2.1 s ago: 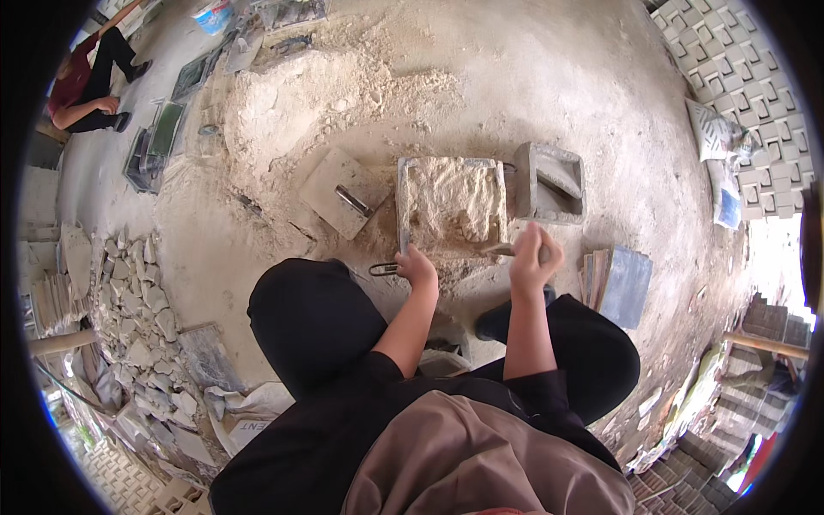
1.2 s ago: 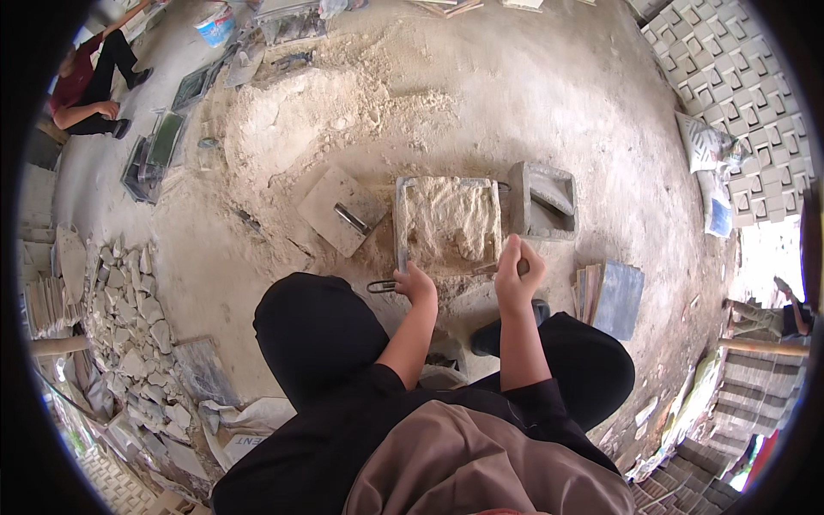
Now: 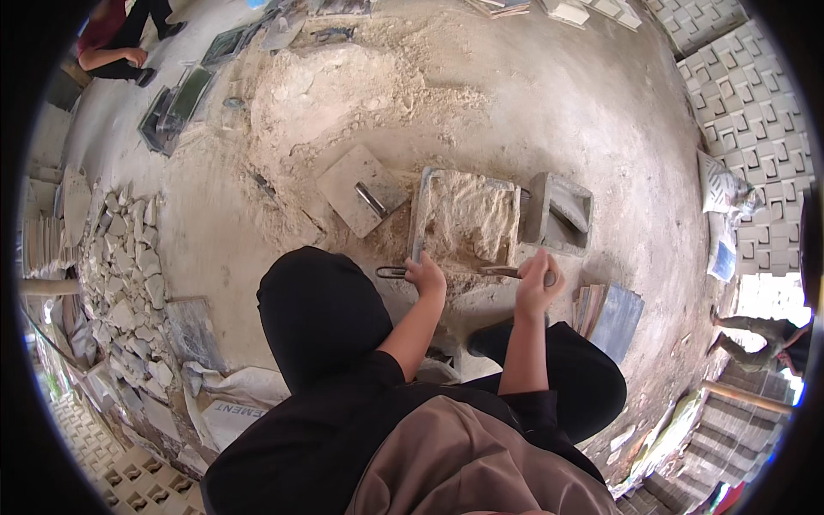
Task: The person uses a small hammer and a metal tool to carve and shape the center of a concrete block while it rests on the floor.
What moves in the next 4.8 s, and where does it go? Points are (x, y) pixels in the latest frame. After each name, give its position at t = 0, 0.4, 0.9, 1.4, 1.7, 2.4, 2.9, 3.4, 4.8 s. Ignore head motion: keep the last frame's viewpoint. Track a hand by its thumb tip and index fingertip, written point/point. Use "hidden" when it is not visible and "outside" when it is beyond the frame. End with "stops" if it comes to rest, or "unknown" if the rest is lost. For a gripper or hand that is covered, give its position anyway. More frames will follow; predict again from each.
small metal hammer: (505, 272) (510, 275) (514, 267) (520, 261) (525, 236) (525, 191) (528, 197) (528, 229) (521, 198)
right hand: (543, 250)/(531, 273) (558, 251)/(543, 272) (551, 257)/(546, 275) (570, 241)/(558, 265) (571, 216)/(563, 239) (564, 160)/(562, 183) (573, 172)/(571, 194) (577, 223)/(571, 244) (561, 171)/(558, 191)

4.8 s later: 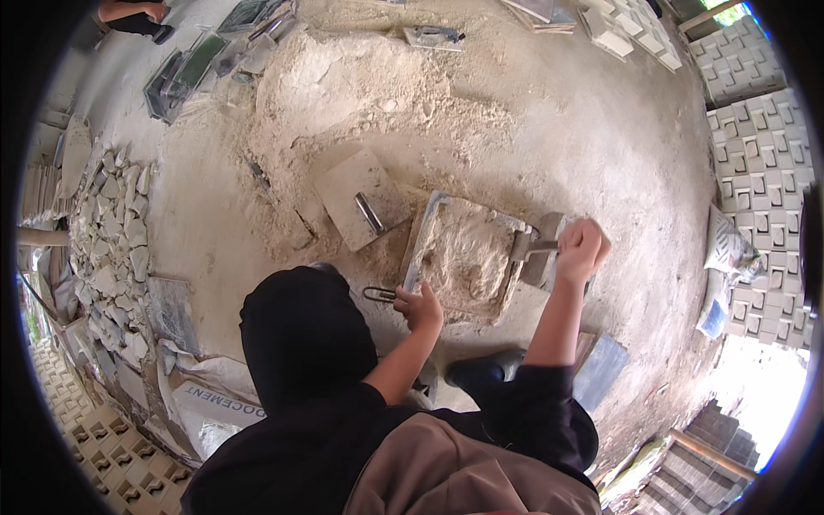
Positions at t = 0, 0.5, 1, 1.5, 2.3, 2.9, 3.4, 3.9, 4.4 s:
small metal hammer: (537, 246) (648, 285) (716, 333) (710, 339) (554, 261) (548, 247) (556, 241) (546, 244) (490, 313)
left hand: (425, 277)/(398, 282) (464, 280)/(449, 246) (506, 252)/(494, 219) (503, 270)/(517, 240) (423, 266)/(398, 243) (426, 255)/(407, 249) stops
right hand: (587, 226)/(578, 247) (689, 245)/(680, 274) (756, 328)/(740, 341) (750, 339)/(737, 350) (589, 231)/(581, 252) (608, 238)/(601, 257) (600, 225)/(592, 245) (583, 238)/(570, 253) (482, 313)/(491, 312)

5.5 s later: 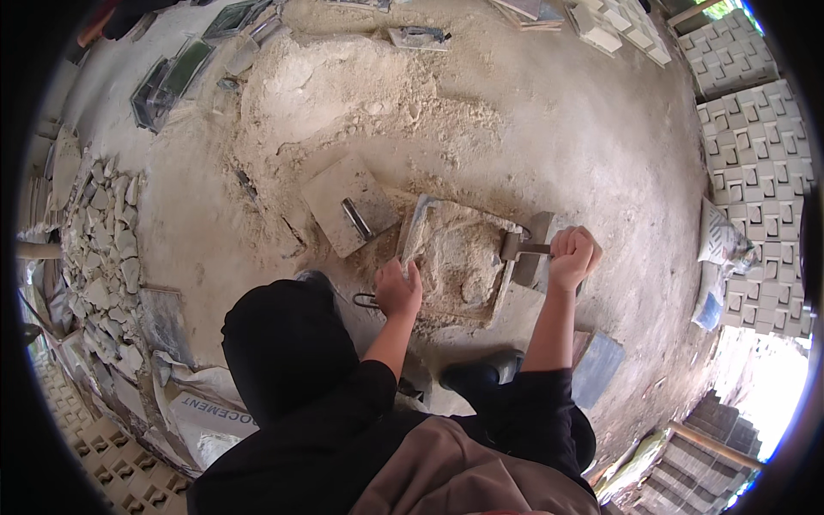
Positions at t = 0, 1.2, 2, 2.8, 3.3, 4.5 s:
small metal hammer: (529, 247) (514, 327) (523, 268) (521, 254) (514, 300) (502, 328)
right hand: (579, 234)/(574, 254) (561, 339)/(556, 352) (569, 238)/(562, 258) (565, 234)/(558, 254) (561, 291)/(554, 309) (535, 339)/(529, 350)

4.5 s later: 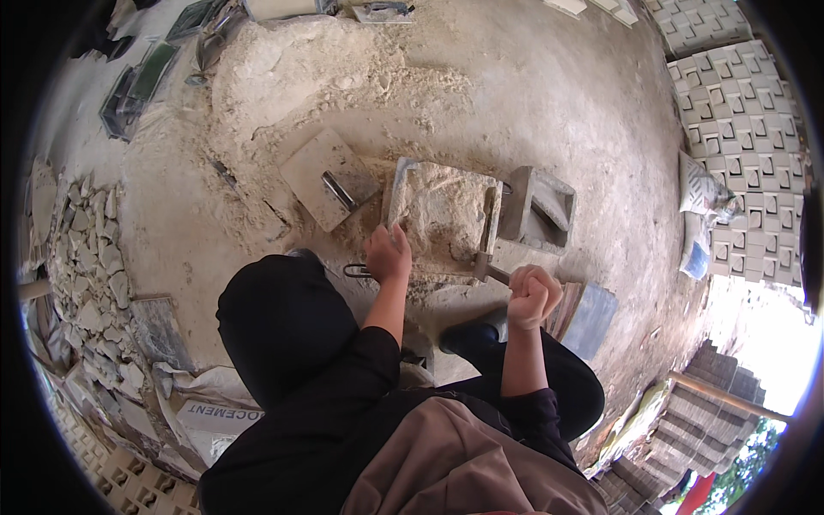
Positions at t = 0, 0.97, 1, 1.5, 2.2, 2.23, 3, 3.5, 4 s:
small metal hammer: (497, 274) (500, 255) (501, 252) (503, 228) (510, 187) (513, 186) (515, 213) (514, 252) (512, 272)
right hand: (532, 281)/(527, 293) (537, 250)/(530, 264) (537, 247)/(530, 261) (542, 209)/(534, 227) (554, 157)/(547, 173) (559, 160)/(553, 177) (566, 201)/(564, 218) (569, 243)/(564, 259) (560, 272)/(554, 287)

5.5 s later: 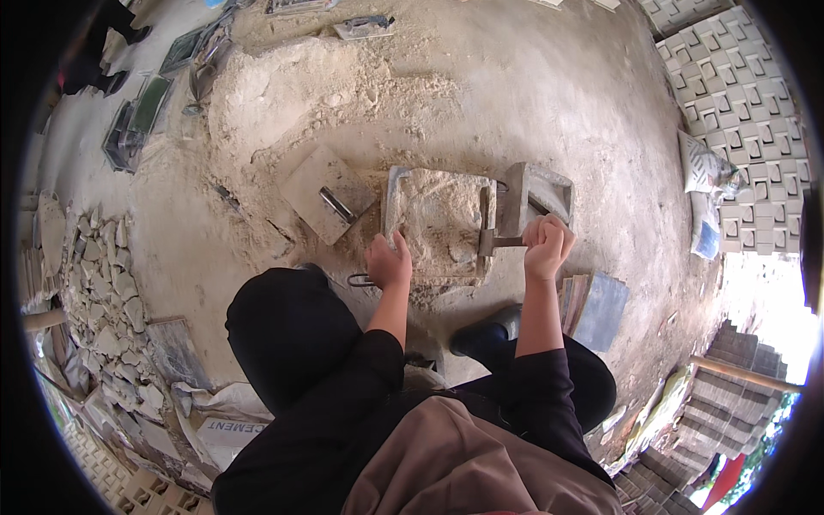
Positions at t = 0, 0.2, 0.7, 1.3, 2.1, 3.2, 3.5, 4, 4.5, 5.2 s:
small metal hammer: (505, 242) (506, 257) (500, 281) (497, 292) (487, 291) (460, 289) (458, 288) (442, 284) (431, 290) (427, 289)
left hand: (396, 235)/(383, 244) (396, 234)/(384, 242) (452, 255)/(451, 230) (390, 259)/(380, 257) (385, 252)/(387, 258) (377, 254)/(382, 257) (373, 253)/(386, 260) (377, 257)/(395, 265) (372, 257)/(387, 260) (372, 254)/(380, 255)
right hand: (548, 222)/(545, 241) (548, 247)/(544, 266) (544, 257)/(532, 273) (538, 281)/(526, 305) (519, 293)/(504, 322) (505, 282)/(493, 314) (508, 275)/(492, 303) (479, 279)/(466, 308) (459, 294)/(444, 325) (464, 284)/(451, 315)

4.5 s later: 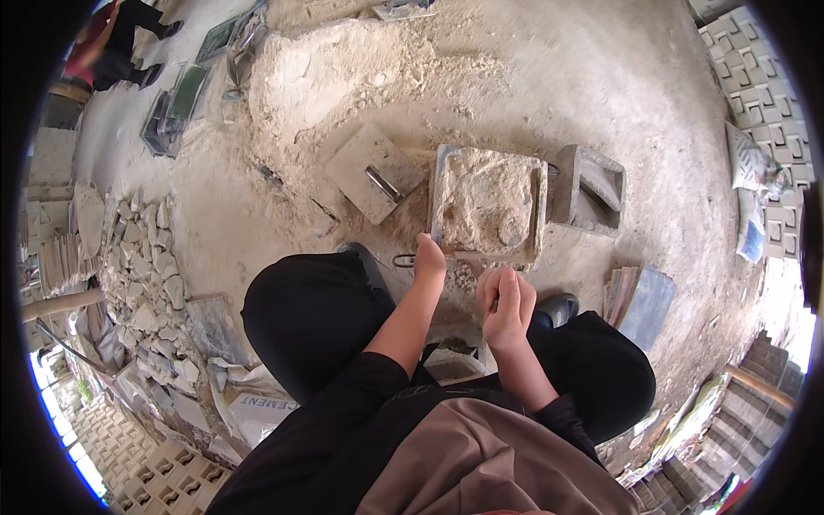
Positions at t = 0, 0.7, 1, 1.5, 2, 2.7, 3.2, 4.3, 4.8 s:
small metal hammer: (479, 272) (474, 270) (491, 271) (499, 252) (496, 246) (517, 232) (501, 225) (521, 187) (512, 202)
left hand: (419, 235)/(435, 239) (419, 232)/(427, 233) (426, 232)/(439, 240) (423, 232)/(433, 233) (441, 239)/(440, 239) (447, 239)/(443, 237) (443, 241)/(441, 239) (449, 247)/(442, 242) (451, 248)/(442, 241)
right hand: (508, 278)/(490, 309) (514, 267)/(498, 299) (545, 271)/(527, 301) (556, 252)/(543, 274) (555, 244)/(536, 261) (578, 203)/(566, 233) (555, 198)/(542, 228) (580, 162)/(570, 188) (559, 186)/(546, 211)

